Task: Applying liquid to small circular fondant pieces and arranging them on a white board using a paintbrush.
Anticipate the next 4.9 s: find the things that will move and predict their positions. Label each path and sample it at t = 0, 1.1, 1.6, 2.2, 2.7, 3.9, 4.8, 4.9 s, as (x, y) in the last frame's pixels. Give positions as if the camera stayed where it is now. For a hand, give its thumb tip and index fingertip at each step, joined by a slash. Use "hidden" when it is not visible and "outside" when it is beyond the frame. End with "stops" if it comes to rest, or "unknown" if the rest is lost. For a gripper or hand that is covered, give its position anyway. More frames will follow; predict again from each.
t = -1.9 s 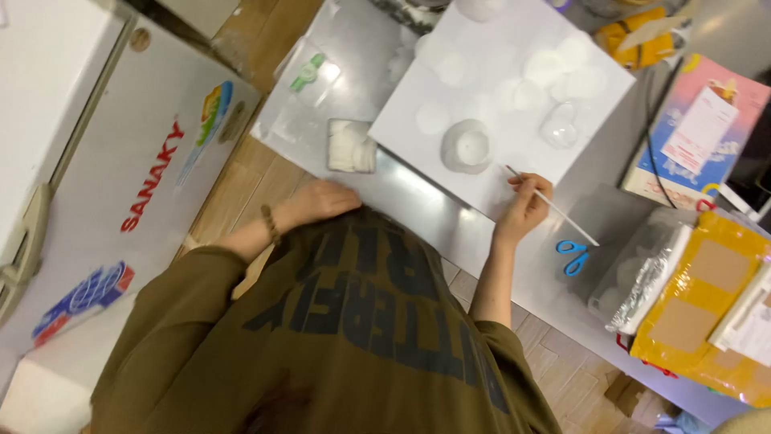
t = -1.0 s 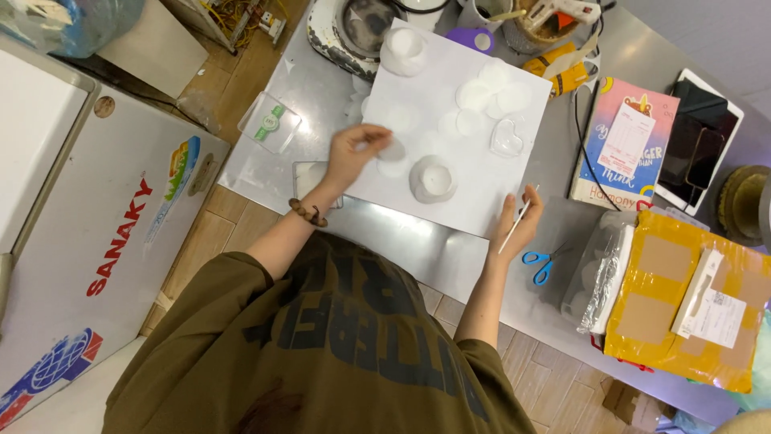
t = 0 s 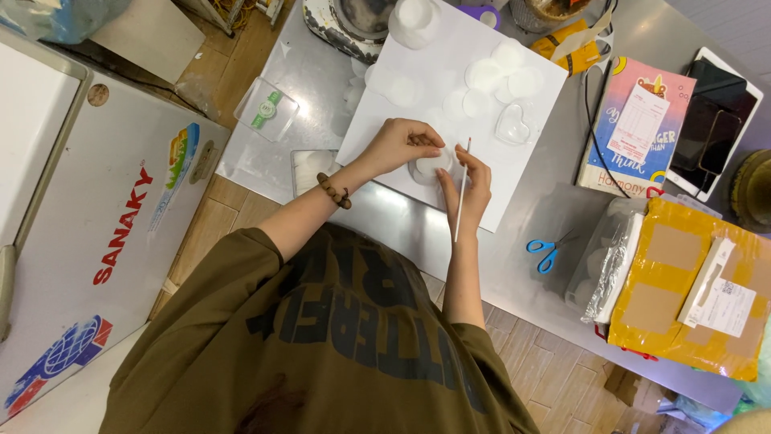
thin white paintbrush: (463, 190) (462, 190) (462, 192) (464, 198) (456, 215) (556, 150) (470, 197) (478, 197)
left hand: (436, 156)/(440, 147) (432, 181)/(428, 166) (427, 185)/(427, 166) (426, 179)/(420, 169) (429, 179)/(423, 169) (424, 191)/(424, 171) stops
right hand: (436, 168)/(458, 153) (436, 171)/(451, 159) (435, 172)/(450, 159) (432, 179)/(452, 167) (434, 181)/(443, 191) (537, 124)/(536, 134) (447, 177)/(439, 188) (457, 175)/(448, 187)

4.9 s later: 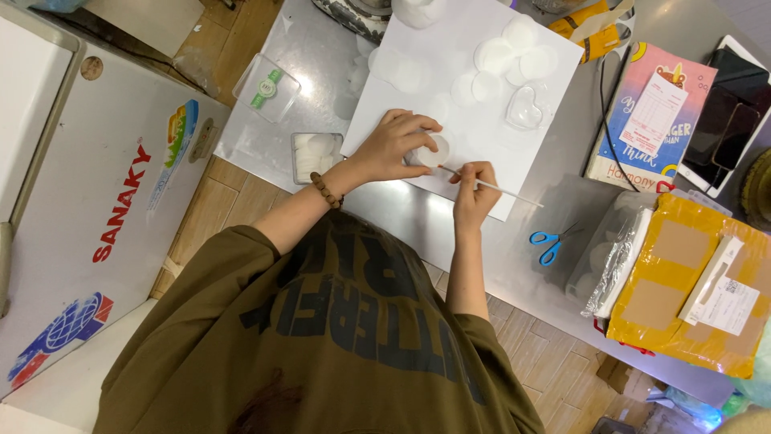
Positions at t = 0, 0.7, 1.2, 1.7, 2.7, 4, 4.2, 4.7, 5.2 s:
thin white paintbrush: (489, 186) (560, 149) (563, 144) (556, 181) (491, 187) (460, 180) (457, 183) (461, 189) (458, 192)
small white fondant circle: hidden hidden hidden hidden hidden (401, 119) (402, 126) (403, 112) (429, 141)
left hand: (430, 173)/(434, 151) (447, 163)/(433, 158) (444, 160)/(435, 158) (448, 170)/(434, 160) (441, 169)/(436, 161) (399, 139)/(391, 109) (398, 140)/(393, 115) (403, 128)/(406, 94) (427, 140)/(430, 125)
right hand: (468, 163)/(458, 175) (550, 123)/(536, 133) (548, 118)/(538, 129) (528, 148)/(520, 152) (465, 168)/(457, 173) (426, 173)/(467, 143) (420, 177)/(465, 144) (441, 175)/(467, 158) (442, 173)/(455, 173)

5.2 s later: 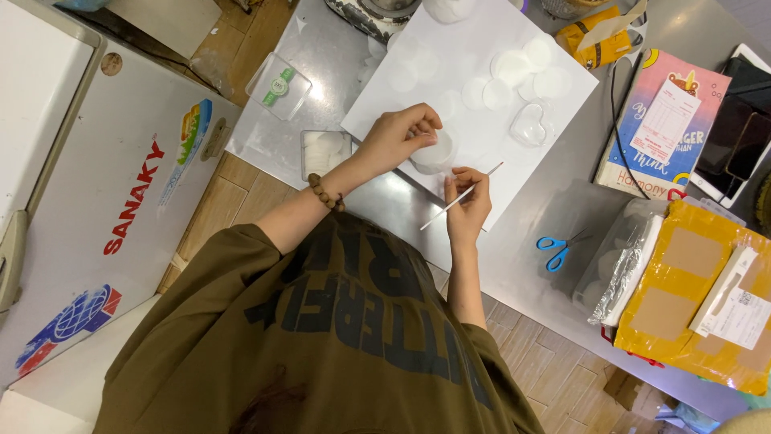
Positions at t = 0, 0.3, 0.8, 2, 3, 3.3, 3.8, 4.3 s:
thin white paintbrush: (463, 195) (457, 196) (458, 196) (449, 181) (451, 184) (452, 182) (474, 179) (475, 177)
left hand: (433, 142)/(437, 128) (446, 145)/(451, 128) (442, 144)/(446, 126) (436, 161)/(422, 157) (430, 157)/(429, 149) (428, 159)/(422, 156) (434, 161)/(430, 156) (436, 161)/(428, 159)
right hand: (447, 176)/(460, 176) (444, 177)/(455, 179) (445, 176)/(455, 179) (433, 159)/(441, 177) (434, 160)/(445, 178) (432, 159)/(445, 177) (447, 163)/(466, 170) (448, 160)/(464, 175)

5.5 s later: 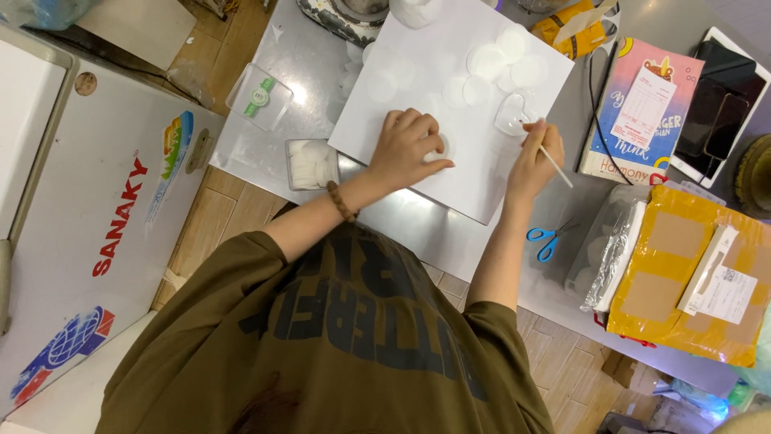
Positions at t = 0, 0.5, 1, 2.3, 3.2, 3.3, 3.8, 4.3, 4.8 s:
thin white paintbrush: (546, 152) (551, 154) (548, 173) (468, 172) (485, 173) (491, 175) (515, 184) (543, 164) (549, 166)
left hand: (453, 160)/(439, 151) (436, 147)/(441, 153) (439, 158)/(429, 147) (430, 161)/(432, 111) (428, 160)/(431, 111) (428, 160)/(431, 113) (431, 159)/(436, 124) (434, 154)/(422, 152) (444, 170)/(434, 136)
right hand: (542, 121)/(522, 131) (544, 123)/(522, 135) (532, 135)/(507, 146) (440, 144)/(436, 159) (458, 142)/(453, 162) (467, 143)/(459, 161) (498, 146)/(485, 155) (534, 133)/(519, 140) (543, 134)/(520, 145)

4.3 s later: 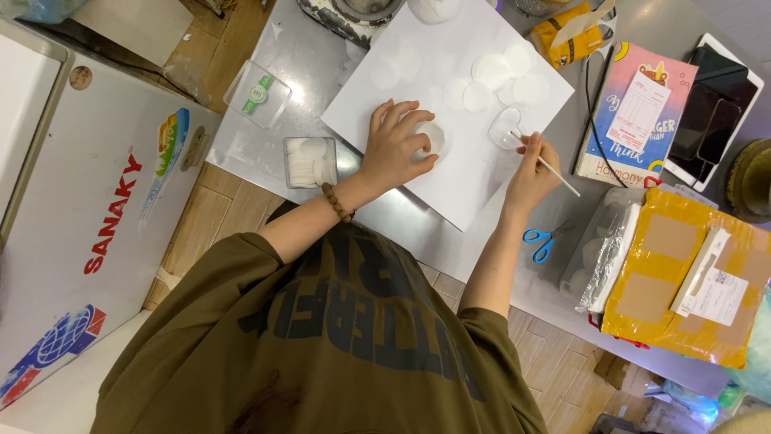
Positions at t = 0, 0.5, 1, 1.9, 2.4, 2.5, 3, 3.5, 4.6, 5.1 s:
thin white paintbrush: (545, 164) (551, 166) (470, 199) (462, 197) (482, 192) (489, 186) (491, 166) (487, 167) (502, 227) (493, 181)
cup-shaped white fondant flower: (425, 140) (431, 136) (432, 135) (432, 136) (430, 135) (431, 137) (433, 141) (434, 143) (437, 144) (448, 178)
left hand: (436, 153)/(424, 150) (447, 169)/(437, 135) (434, 156)/(438, 110) (437, 157)/(437, 114) (436, 156)/(434, 112) (436, 157)/(433, 109) (435, 159)/(435, 110) (432, 164)/(438, 112) (396, 104)/(439, 121) (437, 171)/(453, 151)
right hand: (537, 133)/(521, 140) (545, 134)/(522, 145) (455, 168)/(455, 172) (447, 168)/(447, 173) (459, 161)/(459, 167) (465, 159)/(469, 159) (478, 146)/(463, 145) (475, 148)/(462, 148) (508, 182)/(512, 172) (465, 164)/(468, 162)

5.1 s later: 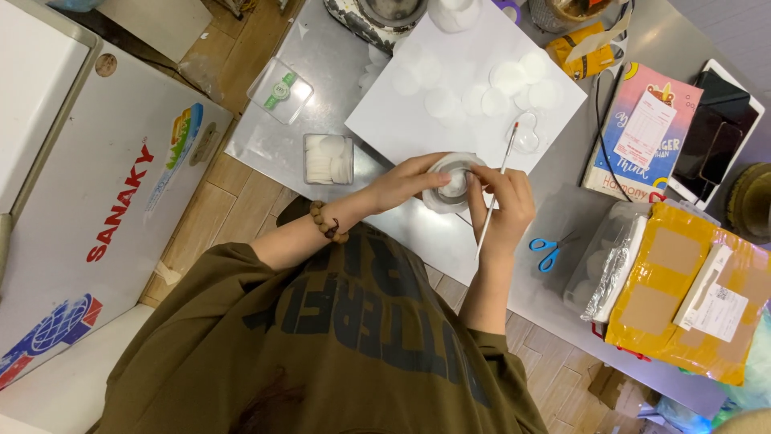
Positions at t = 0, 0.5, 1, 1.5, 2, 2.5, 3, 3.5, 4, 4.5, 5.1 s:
thin white paintbrush: (498, 187) (489, 200) (480, 205) (490, 213) (482, 215) (481, 218) (458, 217) (458, 224) (461, 225) (497, 217) (461, 218)
cup-shaped white fondant flower: (453, 183) (453, 188) (449, 196) (454, 200) (450, 202) (447, 203) (432, 214) (436, 220) (437, 220) (463, 194) (434, 217)
left hand: (442, 177)/(458, 158) (439, 168)/(444, 161) (440, 173)/(447, 169) (430, 194)/(455, 166) (434, 181)/(462, 156) (433, 180)/(447, 170) (426, 182)/(430, 188) (433, 188)/(438, 190) (437, 185)/(442, 188) (437, 195)/(457, 165) (427, 192)/(435, 188)
right hand: (471, 169)/(475, 167) (476, 175)/(473, 178) (470, 182)/(462, 185) (486, 185)/(474, 192) (480, 190)/(467, 196) (476, 192)/(464, 196) (440, 195)/(445, 205) (447, 201)/(445, 212) (448, 202)/(446, 211) (487, 187)/(484, 189) (445, 193)/(449, 207)

